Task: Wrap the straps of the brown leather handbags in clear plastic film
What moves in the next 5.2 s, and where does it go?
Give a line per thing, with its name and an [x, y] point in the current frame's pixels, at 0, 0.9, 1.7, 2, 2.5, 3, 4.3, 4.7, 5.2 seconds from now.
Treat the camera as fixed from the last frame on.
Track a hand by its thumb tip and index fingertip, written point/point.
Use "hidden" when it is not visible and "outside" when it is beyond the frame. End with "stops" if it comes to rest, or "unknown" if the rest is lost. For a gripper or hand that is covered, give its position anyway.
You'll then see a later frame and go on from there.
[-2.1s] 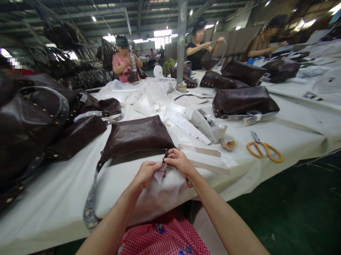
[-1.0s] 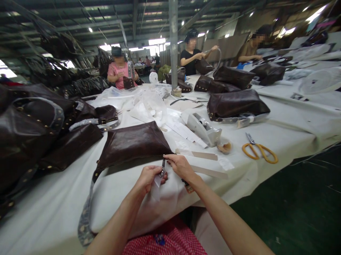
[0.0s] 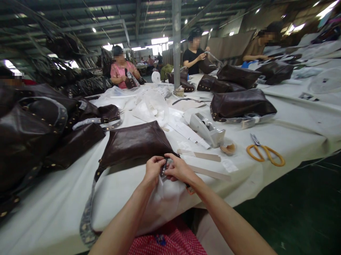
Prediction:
clear plastic film strip: [165, 177] [171, 175] [164, 166] [163, 175] [166, 170] [164, 171] [162, 175] [165, 170] [167, 170]
right hand: [165, 173]/[163, 156] [168, 153]/[165, 151] [174, 157]/[169, 148] [175, 157]/[169, 148] [172, 157]/[169, 157] [168, 156]/[170, 153] [167, 152]/[170, 154] [171, 155]/[170, 154] [169, 155]/[168, 155]

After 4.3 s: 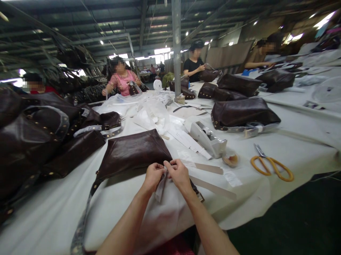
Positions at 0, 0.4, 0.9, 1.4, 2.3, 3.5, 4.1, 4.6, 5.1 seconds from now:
clear plastic film strip: [161, 187] [165, 182] [166, 182] [169, 178] [173, 173] [168, 166] stops
left hand: [166, 170]/[164, 169] [167, 169]/[165, 168] [168, 167]/[165, 168] [167, 167]/[165, 166] [163, 158]/[165, 161] [166, 160]/[167, 163] stops
right hand: [166, 163]/[169, 165] [171, 166]/[170, 164] [169, 165]/[167, 165] [162, 185]/[171, 182] [174, 179]/[170, 179] [173, 171]/[168, 171] [170, 170]/[168, 169] [169, 172]/[164, 164] [166, 173]/[162, 163]

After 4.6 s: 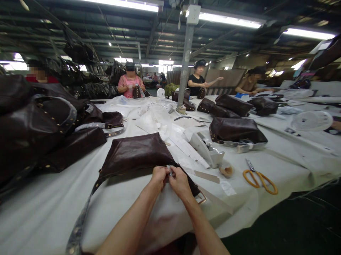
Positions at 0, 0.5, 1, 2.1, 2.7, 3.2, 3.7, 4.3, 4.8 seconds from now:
clear plastic film strip: [169, 171] [169, 172] [172, 183] [164, 182] [168, 168] [167, 170] [167, 170] [164, 184] [162, 183]
piece of clear tape: hidden hidden hidden hidden [201, 161] [167, 169] [169, 169] [167, 170] hidden
left hand: [170, 164]/[171, 169] [169, 165]/[170, 169] [172, 169]/[170, 171] [169, 170]/[169, 171] [167, 171]/[168, 173] [167, 172]/[169, 175] [168, 172]/[169, 170] [169, 169]/[166, 169] [168, 169]/[162, 169]

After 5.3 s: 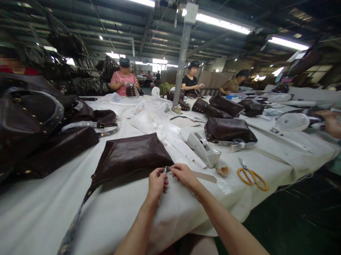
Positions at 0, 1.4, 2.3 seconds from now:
clear plastic film strip: [164, 177] [162, 189] [164, 195]
left hand: [167, 172]/[166, 170] [167, 172]/[164, 172] [67, 247]/[65, 242]
right hand: [170, 169]/[169, 171] [167, 168]/[167, 175] [149, 254]/outside

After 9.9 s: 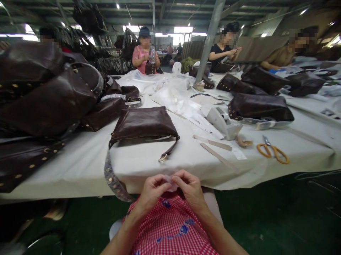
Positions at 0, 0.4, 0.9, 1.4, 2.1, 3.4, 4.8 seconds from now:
small clear plastic sleeve: [170, 183] [167, 186] [157, 190] [151, 190] [144, 188] [156, 182] [158, 184]
left hand: [172, 185]/[172, 185] [168, 180]/[169, 186] [158, 179]/[160, 183] [153, 180]/[155, 184] [147, 176]/[147, 181] [157, 174]/[158, 176] [161, 172]/[162, 177]
right hand: [172, 178]/[174, 183] [168, 178]/[172, 184] [158, 180]/[161, 184] [160, 175]/[157, 172] [161, 161]/[165, 160] [164, 169]/[171, 167] [174, 157]/[176, 162]

